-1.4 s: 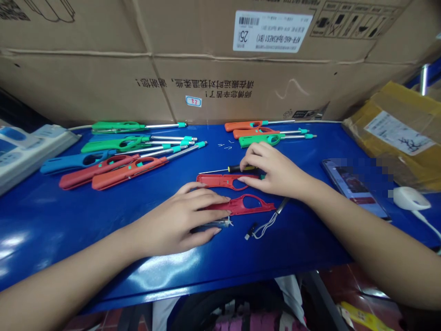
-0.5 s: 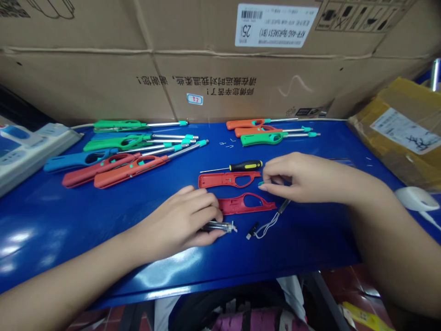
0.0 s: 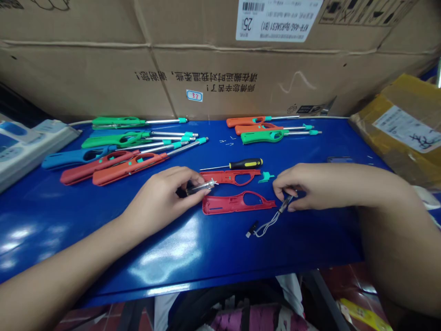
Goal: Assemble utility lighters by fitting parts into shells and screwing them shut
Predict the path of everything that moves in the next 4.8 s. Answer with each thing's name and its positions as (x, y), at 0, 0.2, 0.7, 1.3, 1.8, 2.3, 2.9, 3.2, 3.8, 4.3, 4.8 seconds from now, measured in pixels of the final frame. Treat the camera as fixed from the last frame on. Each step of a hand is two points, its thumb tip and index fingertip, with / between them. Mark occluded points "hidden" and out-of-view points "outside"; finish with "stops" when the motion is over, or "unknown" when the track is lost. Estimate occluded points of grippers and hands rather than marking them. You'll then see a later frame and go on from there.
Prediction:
red lighter shell half (main body): (238, 203) (238, 203) (238, 203) (238, 203) (238, 203) (238, 203) (238, 203) (238, 203) (230, 206) (224, 199) (220, 197)
metal lighter barrel with wires and igniter: (288, 200) (290, 196) (260, 197) (255, 186) (236, 205) (240, 191) (242, 191) (242, 192) (250, 198) (255, 189) (257, 190)
left hand: (210, 192)/(204, 188) (207, 190)/(205, 185) (203, 190)/(216, 196) (218, 213)/(220, 192) (225, 219)/(229, 204) (210, 200)/(215, 191) (213, 203)/(216, 194) (217, 203)/(217, 195) (224, 217)/(226, 194) (208, 211)/(213, 197) (206, 209)/(209, 195)
right hand: (293, 207)/(288, 206) (286, 204)/(287, 205) (252, 201)/(256, 200) (251, 193)/(249, 189) (234, 208)/(232, 206) (254, 199)/(247, 191) (261, 196)/(262, 193) (259, 203)/(249, 182) (257, 201)/(254, 202) (265, 193)/(253, 193) (265, 193)/(259, 193)

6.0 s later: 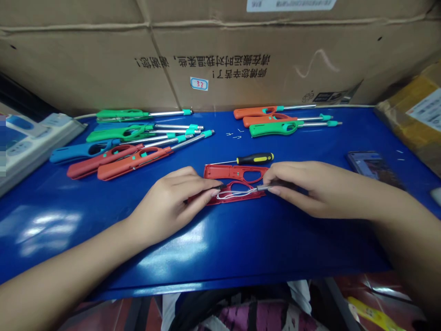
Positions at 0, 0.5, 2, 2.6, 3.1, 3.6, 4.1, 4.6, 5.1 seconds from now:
metal lighter barrel with wires and igniter: (269, 188) (270, 190) (271, 189) (267, 191) (265, 191) (262, 194) stops
left hand: (217, 194)/(223, 186) (216, 195)/(223, 185) (223, 207)/(226, 188) (221, 202)/(226, 186) (221, 201)/(225, 188) (222, 203)/(227, 193) (223, 200)/(226, 195) (222, 197)/(225, 190) (225, 198)/(225, 191)
right hand: (272, 193)/(267, 192) (273, 194)/(267, 195) (278, 189)/(271, 194) (276, 194)/(275, 199) (261, 198)/(253, 191) (252, 199)/(248, 200) (252, 200)/(245, 200) (252, 200)/(246, 200) (252, 201)/(251, 201)

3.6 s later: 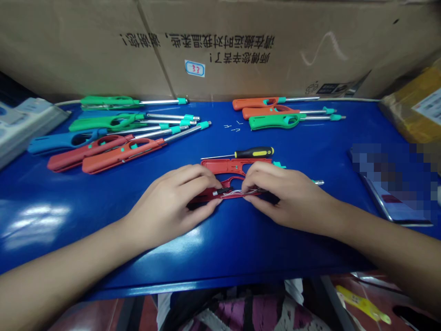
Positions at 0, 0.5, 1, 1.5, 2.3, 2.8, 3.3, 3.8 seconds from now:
metal lighter barrel with wires and igniter: (260, 191) (258, 192) (256, 191) (257, 191) (311, 179) (315, 179) (312, 178) (311, 178)
right hand: (249, 196)/(245, 197) (250, 197)/(242, 197) (250, 197)/(243, 197) (249, 197)/(248, 198) (253, 204)/(241, 197) (262, 207)/(256, 212) (252, 201)/(243, 193) (253, 201)/(246, 197)

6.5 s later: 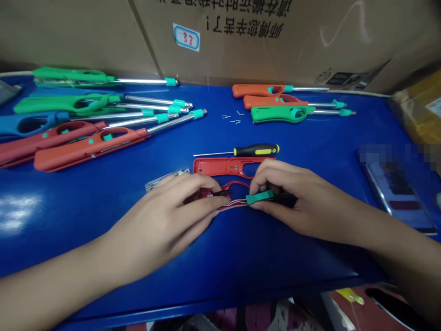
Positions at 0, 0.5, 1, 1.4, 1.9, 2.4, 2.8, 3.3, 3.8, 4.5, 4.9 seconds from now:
metal lighter barrel with wires and igniter: hidden (270, 198) (271, 198) (281, 195) (273, 196) (270, 197) hidden hidden hidden (326, 190) (328, 190)
teal plastic trigger: (260, 197) (266, 175) (267, 174) (261, 169) stops
right hand: (256, 202)/(253, 199) (257, 183)/(251, 175) (269, 182)/(266, 176) (261, 197)/(255, 194) (258, 202)/(252, 205) (255, 204)/(245, 206) (257, 205)/(249, 208) (257, 206)/(246, 208) (257, 205)/(250, 206) (252, 211)/(241, 208) (266, 217)/(263, 222)

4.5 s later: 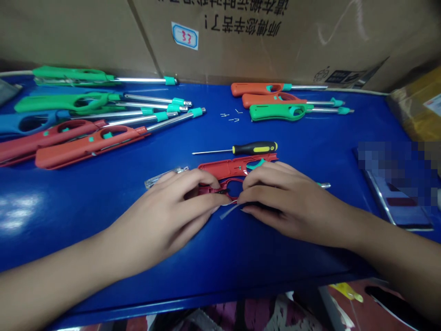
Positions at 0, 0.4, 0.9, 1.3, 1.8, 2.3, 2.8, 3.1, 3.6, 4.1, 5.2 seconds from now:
left hand: (211, 209)/(231, 202) (211, 209)/(230, 203) (218, 209)/(226, 204) (220, 205)/(224, 204) (218, 205)/(219, 192) (217, 202)/(224, 191) (214, 197)/(228, 190) (214, 199)/(228, 192) stops
right hand: (250, 208)/(239, 205) (263, 212)/(261, 218) (251, 207)/(247, 212) (252, 201)/(247, 205) (253, 203)/(247, 207) (254, 204)/(244, 205) (254, 204)/(239, 204) (253, 204)/(235, 204) (252, 204)/(231, 204) (253, 202)/(233, 204) (253, 201)/(234, 208)

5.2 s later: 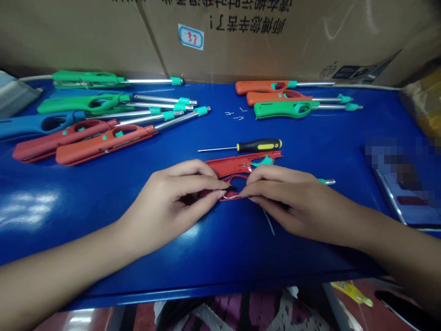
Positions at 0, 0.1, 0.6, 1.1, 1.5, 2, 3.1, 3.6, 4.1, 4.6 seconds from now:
metal lighter barrel with wires and igniter: (327, 182) (327, 182) (298, 186) (274, 189) (278, 190) (284, 189) (278, 192) (271, 193) hidden hidden
teal plastic trigger: (264, 163) (264, 163) (264, 163) (264, 163) (263, 163) (265, 163) (263, 169) (269, 175) (263, 173) (260, 176)
right hand: (257, 197)/(239, 203) (257, 197)/(240, 202) (257, 197)/(250, 202) (262, 190)/(251, 194) (272, 167)/(257, 165) (271, 164)/(269, 163) (261, 174)/(267, 166) (260, 181)/(268, 169) (255, 183)/(256, 169) (250, 185)/(244, 176)

